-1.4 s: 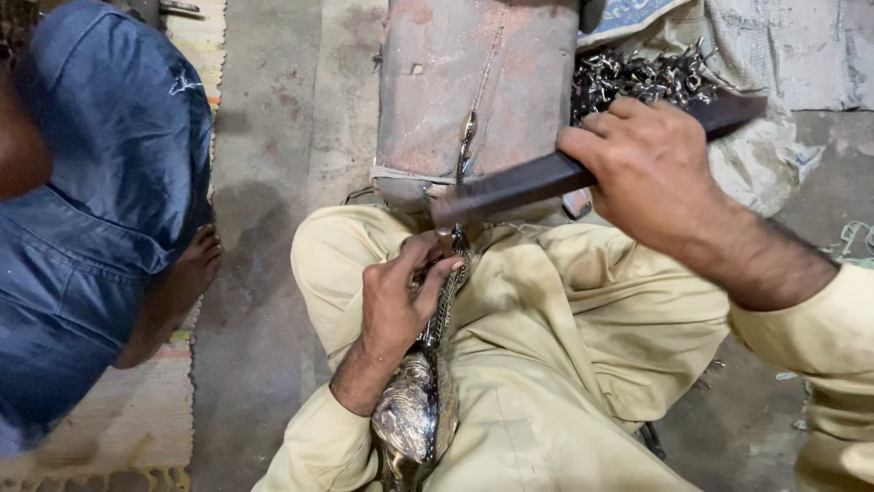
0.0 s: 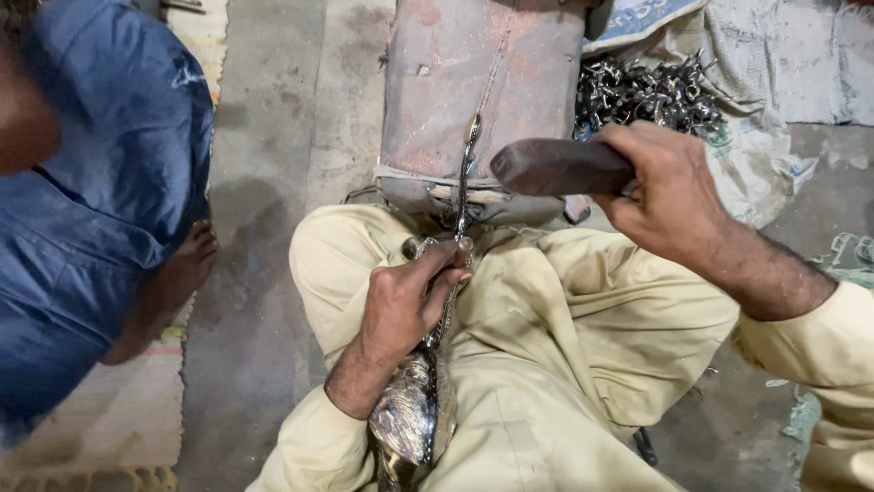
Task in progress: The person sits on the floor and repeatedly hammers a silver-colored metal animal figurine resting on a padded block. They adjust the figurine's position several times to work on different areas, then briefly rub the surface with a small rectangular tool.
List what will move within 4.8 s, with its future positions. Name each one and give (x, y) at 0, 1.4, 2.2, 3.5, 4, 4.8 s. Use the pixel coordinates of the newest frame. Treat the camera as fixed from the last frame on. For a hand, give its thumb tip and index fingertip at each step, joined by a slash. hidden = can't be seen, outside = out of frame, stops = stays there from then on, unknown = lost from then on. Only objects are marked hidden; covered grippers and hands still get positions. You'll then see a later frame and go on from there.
dark wooden mallet stick: (594, 168) (601, 201) (579, 184) (598, 203) (605, 202) (609, 191)
small metal punch: (455, 254) (446, 267) (451, 264) (451, 272) (449, 269) (436, 264)
left hand: (461, 268)/(454, 244) (460, 277)/(452, 251) (454, 276)/(450, 252) (452, 286)/(457, 257) (449, 287)/(455, 259) (451, 275)/(440, 251)
right hand: (590, 186)/(589, 154) (600, 205)/(578, 173) (594, 193)/(590, 162) (608, 210)/(588, 182) (607, 211)/(590, 189) (598, 177)/(582, 169)

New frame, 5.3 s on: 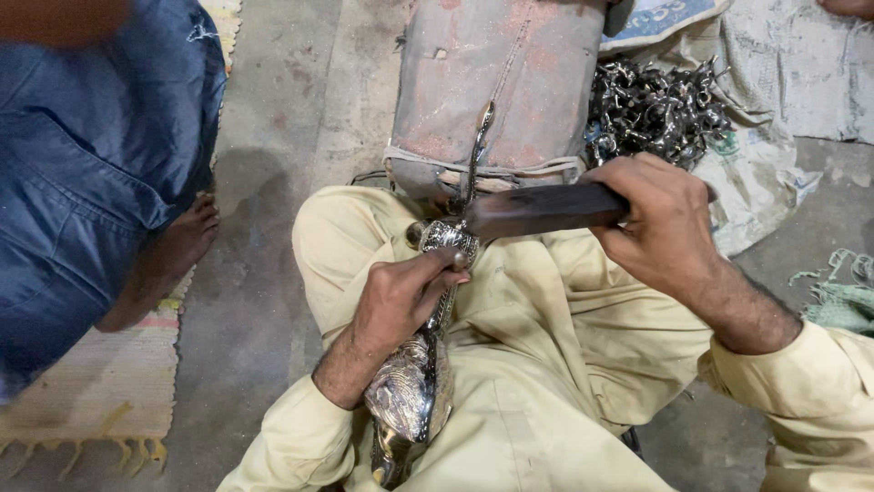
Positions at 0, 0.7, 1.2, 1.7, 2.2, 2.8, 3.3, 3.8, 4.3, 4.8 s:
dark wooden mallet stick: (594, 205) (604, 205) (628, 210) (634, 165) (585, 213) (593, 208) (587, 209) (611, 205) (596, 211) (599, 260)
small metal punch: (453, 265) (464, 264) (457, 265) (448, 256) (451, 264) (460, 274) (457, 270) (452, 269) (396, 253) (407, 250)
left hand: (460, 277)/(457, 254) (461, 284)/(463, 257) (455, 285)/(461, 253) (448, 276)/(447, 247) (455, 282)/(451, 259) (455, 291)/(458, 265) (452, 291)/(458, 260) (449, 288)/(454, 262) (423, 263)/(410, 238) (427, 271)/(418, 237)
right hand: (597, 212)/(589, 183) (607, 210)/(603, 179) (624, 218)/(609, 198) (601, 186)/(606, 169) (597, 231)/(582, 191) (594, 213)/(582, 184) (604, 204)/(594, 186) (613, 214)/(593, 191) (608, 234)/(601, 202) (575, 262)/(575, 260)

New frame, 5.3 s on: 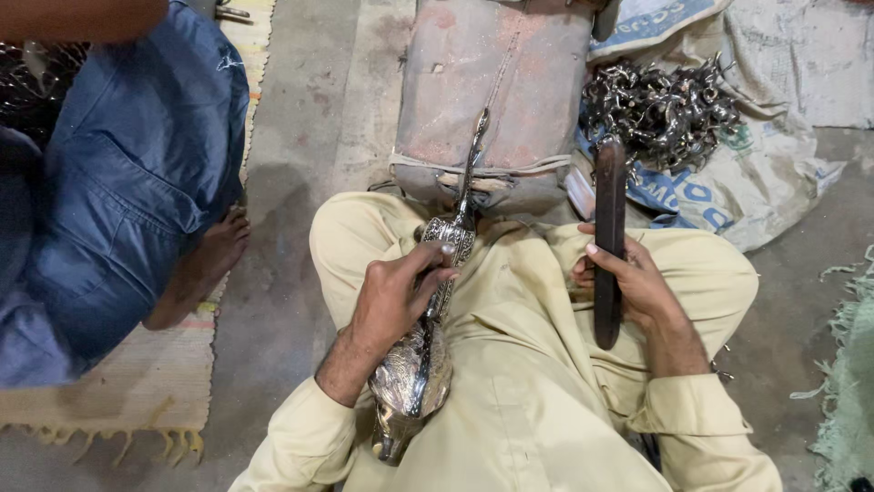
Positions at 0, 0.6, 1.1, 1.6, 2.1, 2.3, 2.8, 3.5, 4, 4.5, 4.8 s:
dark wooden mallet stick: (609, 243) (580, 215) (562, 198) (584, 205) (580, 189) (551, 192) (555, 191) (574, 198) (575, 192) (578, 195) (559, 195)
small metal punch: (441, 260) (447, 267) (444, 268) (439, 261) (417, 256) (441, 261) (445, 265) (438, 265) (418, 259) (441, 266) (441, 265)
left hand: (449, 274)/(444, 246) (452, 283)/(450, 258) (451, 281)/(446, 250) (447, 278)/(441, 254) (441, 267)/(429, 243) (449, 278)/(440, 252) (453, 279)/(444, 258) (450, 278)/(439, 255) (439, 274)/(427, 246) (454, 281)/(442, 261) (452, 281)/(441, 258)
right hand: (593, 253)/(584, 235) (582, 222)/(571, 199) (567, 217)/(566, 174) (587, 208)/(565, 183) (575, 207)/(561, 180) (564, 199)/(560, 173) (570, 206)/(561, 172) (574, 210)/(561, 185) (577, 213)/(560, 183) (576, 209)/(561, 188) (570, 203)/(553, 178)

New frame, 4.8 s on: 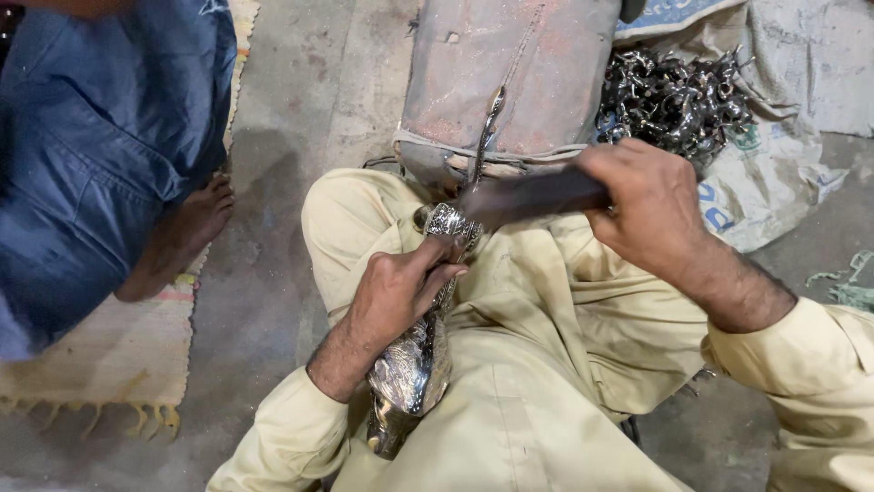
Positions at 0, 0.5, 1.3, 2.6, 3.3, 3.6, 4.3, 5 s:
dark wooden mallet stick: (580, 189) (597, 190) (597, 157) (585, 165) (580, 204) (571, 199) (587, 182) (571, 212)
right hand: (591, 198)/(576, 170) (601, 203)/(582, 176) (569, 184)/(583, 163) (579, 195)/(579, 151) (592, 211)/(577, 189) (585, 206)/(574, 178) (582, 206)/(587, 180) (580, 231)/(576, 201)

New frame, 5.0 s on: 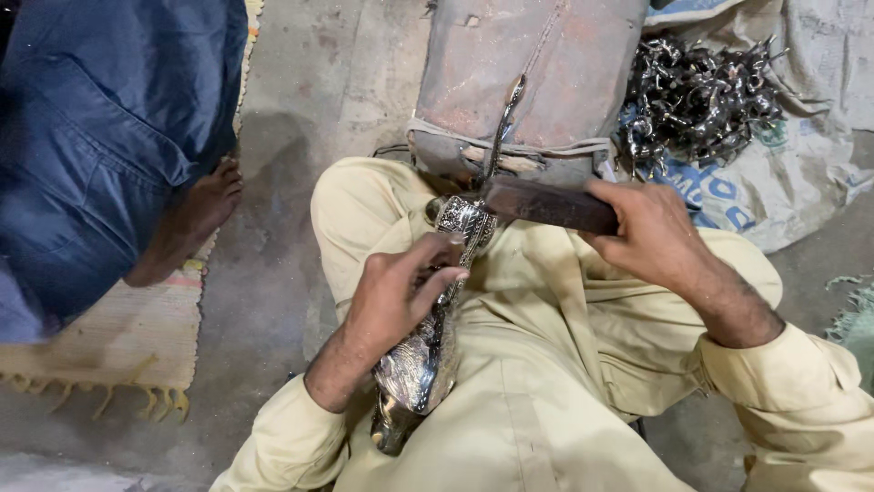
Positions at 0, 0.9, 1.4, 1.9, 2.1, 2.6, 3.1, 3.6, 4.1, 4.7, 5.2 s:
dark wooden mallet stick: (580, 210) (586, 183) (602, 206) (574, 191) (579, 203) (588, 204) (579, 183) (597, 163) (571, 193) (579, 206) (576, 178)
small metal punch: (449, 253) (462, 262) (462, 260) (431, 250) (456, 261) (460, 262) (456, 265) (450, 253) (461, 267) (456, 272) (454, 268)
left hand: (459, 272)/(454, 237) (467, 282)/(461, 254) (469, 283)/(460, 257) (452, 275)/(441, 247) (461, 283)/(453, 255) (461, 281)/(455, 258) (464, 282)/(455, 259) (460, 277)/(448, 246) (463, 291)/(458, 259) stops
right hand: (589, 231)/(587, 199) (581, 210)/(589, 182) (606, 219)/(590, 192) (591, 213)/(585, 177) (584, 221)/(578, 189) (593, 215)/(578, 191) (575, 207)/(580, 177) (577, 190)/(587, 166) (574, 209)/(585, 187) (593, 216)/(578, 193) (571, 204)/(586, 175)

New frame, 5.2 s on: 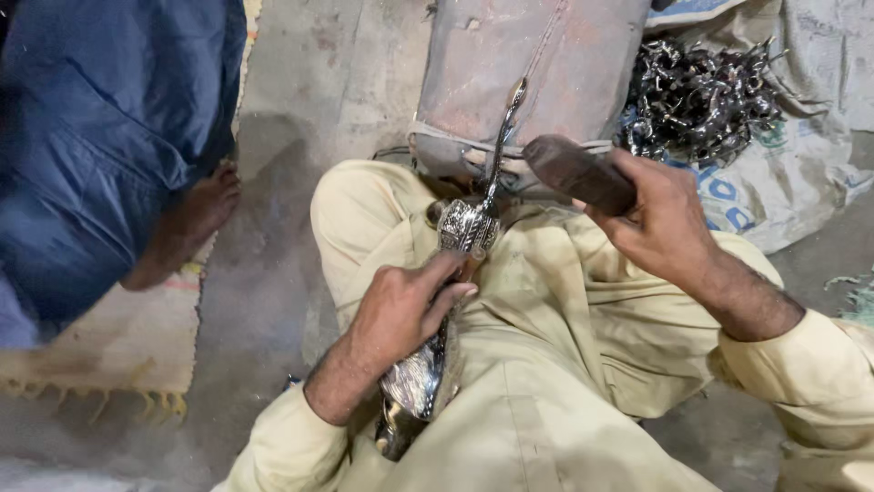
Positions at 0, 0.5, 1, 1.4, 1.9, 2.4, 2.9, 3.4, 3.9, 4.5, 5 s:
dark wooden mallet stick: (594, 180) (598, 207) (608, 206) (605, 226) (586, 275) (599, 249) (590, 260) (591, 258) (602, 272) (581, 250) (588, 238)
small metal punch: (466, 269) (465, 265) (466, 260) (409, 231) (490, 263) (494, 267) (491, 268) (493, 270) (491, 271) (486, 268) (482, 268)
left hand: (471, 289)/(464, 261) (472, 290)/(465, 263) (467, 286)/(461, 257) (431, 258)/(423, 231) (478, 294)/(491, 256) (487, 298)/(500, 257) (482, 300)/(490, 264) (480, 300)/(491, 266) (481, 300)/(490, 259) (479, 296)/(485, 261) (474, 297)/(485, 261)
right hand: (587, 207)/(604, 178) (609, 216)/(598, 191) (612, 218)/(597, 189) (576, 260)/(584, 250) (563, 305)/(566, 288) (600, 270)/(607, 240) (601, 277)/(598, 247) (601, 280)/(605, 252) (605, 288)/(597, 255) (592, 264)/(594, 240) (597, 266)/(597, 225)

